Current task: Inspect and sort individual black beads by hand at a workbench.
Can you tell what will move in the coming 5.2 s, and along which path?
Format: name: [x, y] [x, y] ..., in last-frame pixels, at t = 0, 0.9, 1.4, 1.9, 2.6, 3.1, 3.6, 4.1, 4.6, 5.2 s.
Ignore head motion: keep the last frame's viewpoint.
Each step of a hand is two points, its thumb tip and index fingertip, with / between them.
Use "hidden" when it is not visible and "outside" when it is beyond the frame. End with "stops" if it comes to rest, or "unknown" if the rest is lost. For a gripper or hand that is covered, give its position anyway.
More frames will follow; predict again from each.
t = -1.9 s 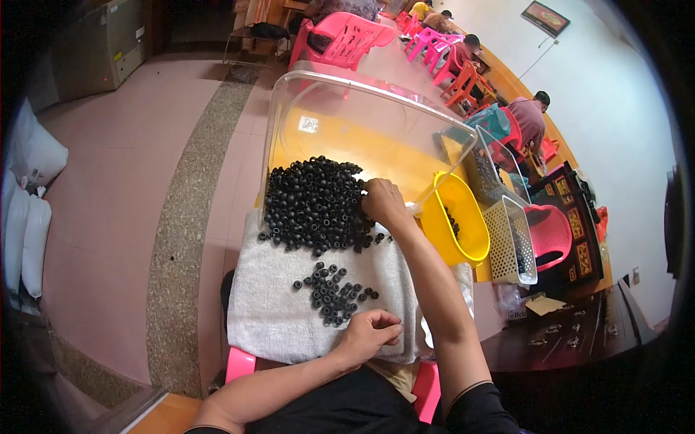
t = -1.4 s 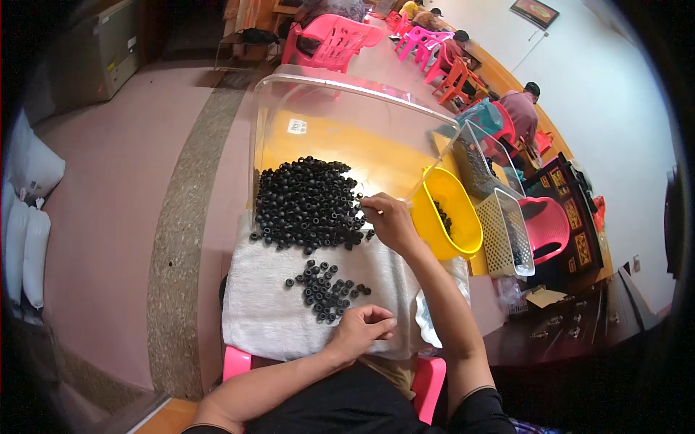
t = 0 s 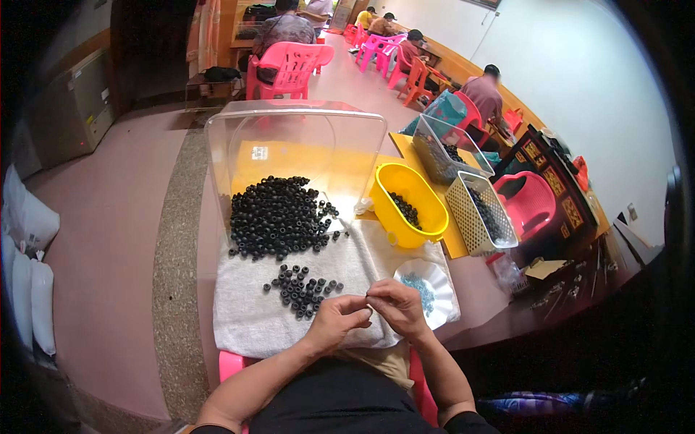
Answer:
black bead: [367, 296] [374, 314] [376, 317] [376, 320] [371, 312] [370, 313] [372, 317] [375, 315] [447, 222] hidden
left hand: [368, 312]/[373, 303] [371, 320]/[372, 314] [374, 322]/[371, 316] [373, 324]/[367, 318] [366, 315]/[356, 312] [370, 319]/[359, 313] [372, 323]/[361, 316] [371, 321]/[364, 316] [371, 316]/[368, 315] [377, 319]/[374, 318]
right hand: [371, 301]/[370, 295] [379, 317]/[376, 313] [382, 321]/[379, 319] [380, 324]/[378, 321] [370, 324]/[372, 307] [372, 323]/[373, 310] [375, 327]/[376, 308] [373, 324]/[379, 307] [442, 228]/[449, 218] [334, 245]/[332, 233]

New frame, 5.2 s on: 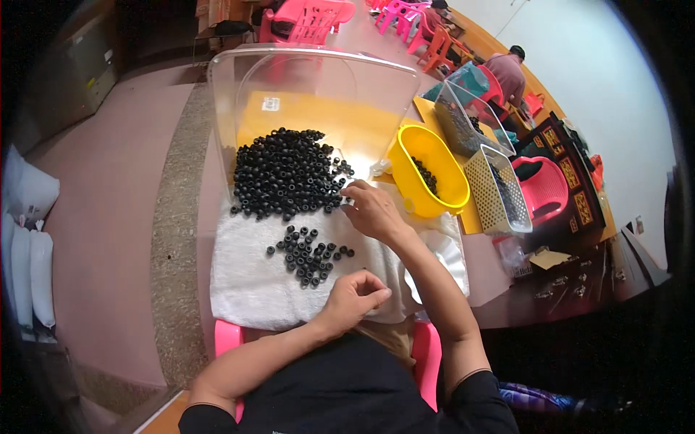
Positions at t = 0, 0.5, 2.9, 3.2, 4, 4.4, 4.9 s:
right hand: [346, 208]/[345, 194] [341, 212]/[340, 199] [332, 183]/[332, 178] [333, 182]/[334, 180] [339, 179]/[338, 177] [357, 215]/[353, 205] [349, 215]/[350, 208]

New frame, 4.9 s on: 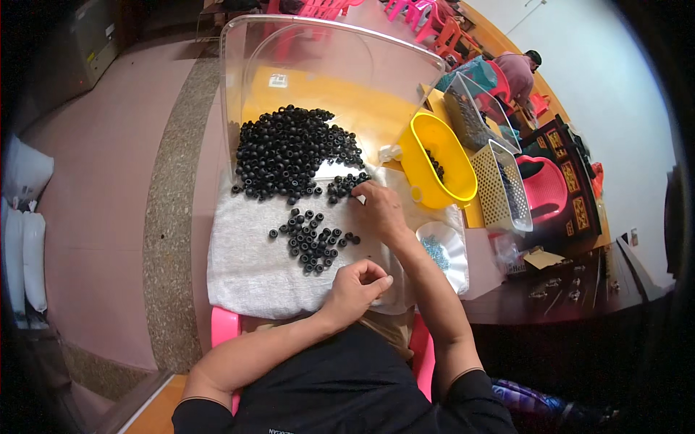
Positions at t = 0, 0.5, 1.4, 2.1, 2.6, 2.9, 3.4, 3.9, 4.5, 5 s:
black bead: [362, 199] [378, 249] [383, 274] hidden hidden hidden hidden [398, 302] [397, 307] hidden
left hand: [390, 280]/[385, 280] [369, 252]/[373, 256] [379, 269]/[375, 263] [380, 277]/[375, 271] [384, 283]/[378, 278] [387, 284]/[379, 279] [388, 289]/[383, 283] [396, 302]/[393, 295] [396, 301]/[391, 294] [382, 266]/[377, 262]
right hand: [355, 201]/[356, 193] [381, 255]/[379, 249] [378, 281]/[385, 266] [428, 283]/[431, 275] [432, 282]/[431, 278] [436, 284]/[434, 278] [419, 285]/[417, 280] [398, 310]/[399, 302] [395, 310]/[397, 304] [386, 223]/[386, 214]

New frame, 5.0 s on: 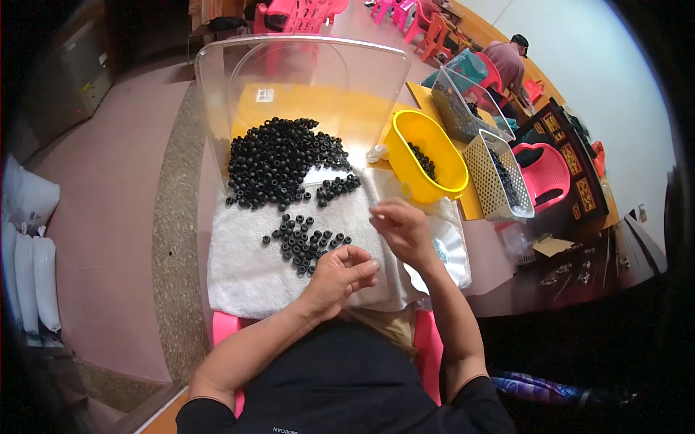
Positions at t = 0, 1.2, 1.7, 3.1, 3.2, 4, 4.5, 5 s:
black bead: hidden [354, 195] [349, 198] [372, 241] [371, 241] [377, 257] [378, 265] [379, 266]
right hand: [375, 222]/[374, 212] [348, 197]/[346, 191] [343, 201]/[344, 197] [373, 246]/[373, 240] [374, 245]/[373, 240] [382, 261]/[383, 257] [384, 268]/[382, 267] [384, 272]/[382, 268]

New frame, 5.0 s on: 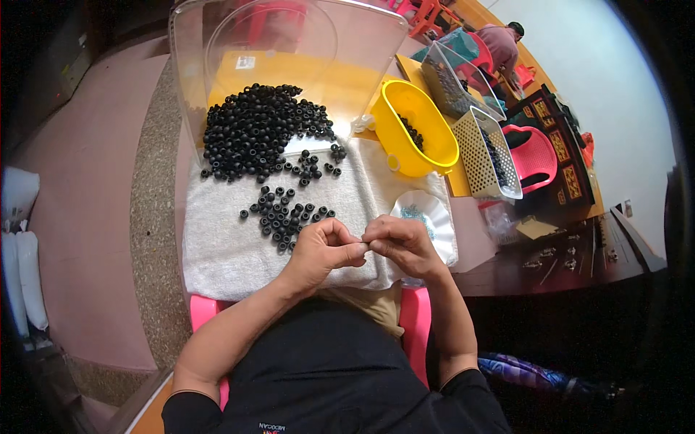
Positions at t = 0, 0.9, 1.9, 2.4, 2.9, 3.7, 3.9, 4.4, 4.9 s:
black bead: [365, 242] [362, 240] [449, 142] hidden hidden hidden hidden hidden hidden
black bead: hidden hidden hidden hidden hidden [337, 199] [343, 216] [351, 223] [353, 230]
left hand: [361, 248]/[352, 245] [358, 246]/[348, 244] [358, 241]/[353, 241] [361, 240]/[356, 241] [360, 238]/[354, 237] [327, 211]/[328, 211] [331, 212]/[336, 212] [340, 219]/[342, 218] [344, 226]/[342, 221]
right hand: [370, 248]/[368, 244] [362, 254]/[367, 231] [444, 151]/[453, 137] [329, 161]/[329, 151] [320, 161]/[313, 156] [341, 203]/[334, 193] [348, 219]/[339, 209] [349, 232]/[347, 212] [352, 240]/[354, 222]

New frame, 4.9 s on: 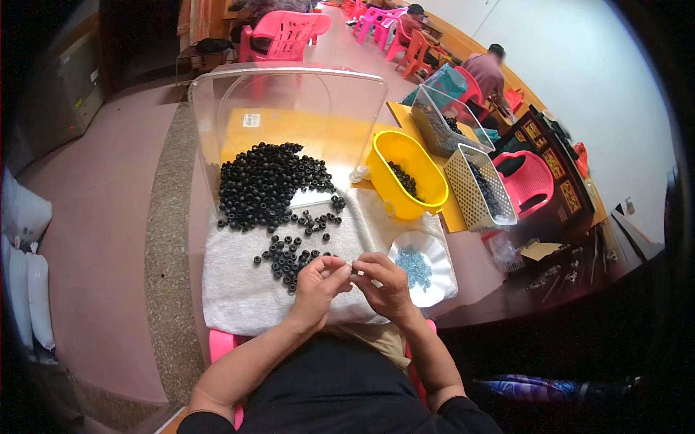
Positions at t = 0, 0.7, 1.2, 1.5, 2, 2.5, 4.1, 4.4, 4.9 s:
black bead: [354, 270] [360, 283] [362, 284] [363, 286] [364, 289] [365, 290] hidden [363, 292] [363, 292]
left hand: [346, 267]/[344, 263] [354, 279]/[352, 274] [355, 282]/[355, 277] [356, 282]/[356, 279] stops
right hand: [354, 279]/[355, 264] [375, 293]/[376, 281] [427, 291]/[428, 286] [427, 288]/[426, 288] [426, 291]/[425, 285] [433, 284]/[430, 277] [454, 272]/[463, 267] [443, 281]/[447, 281] [439, 287]/[443, 282]

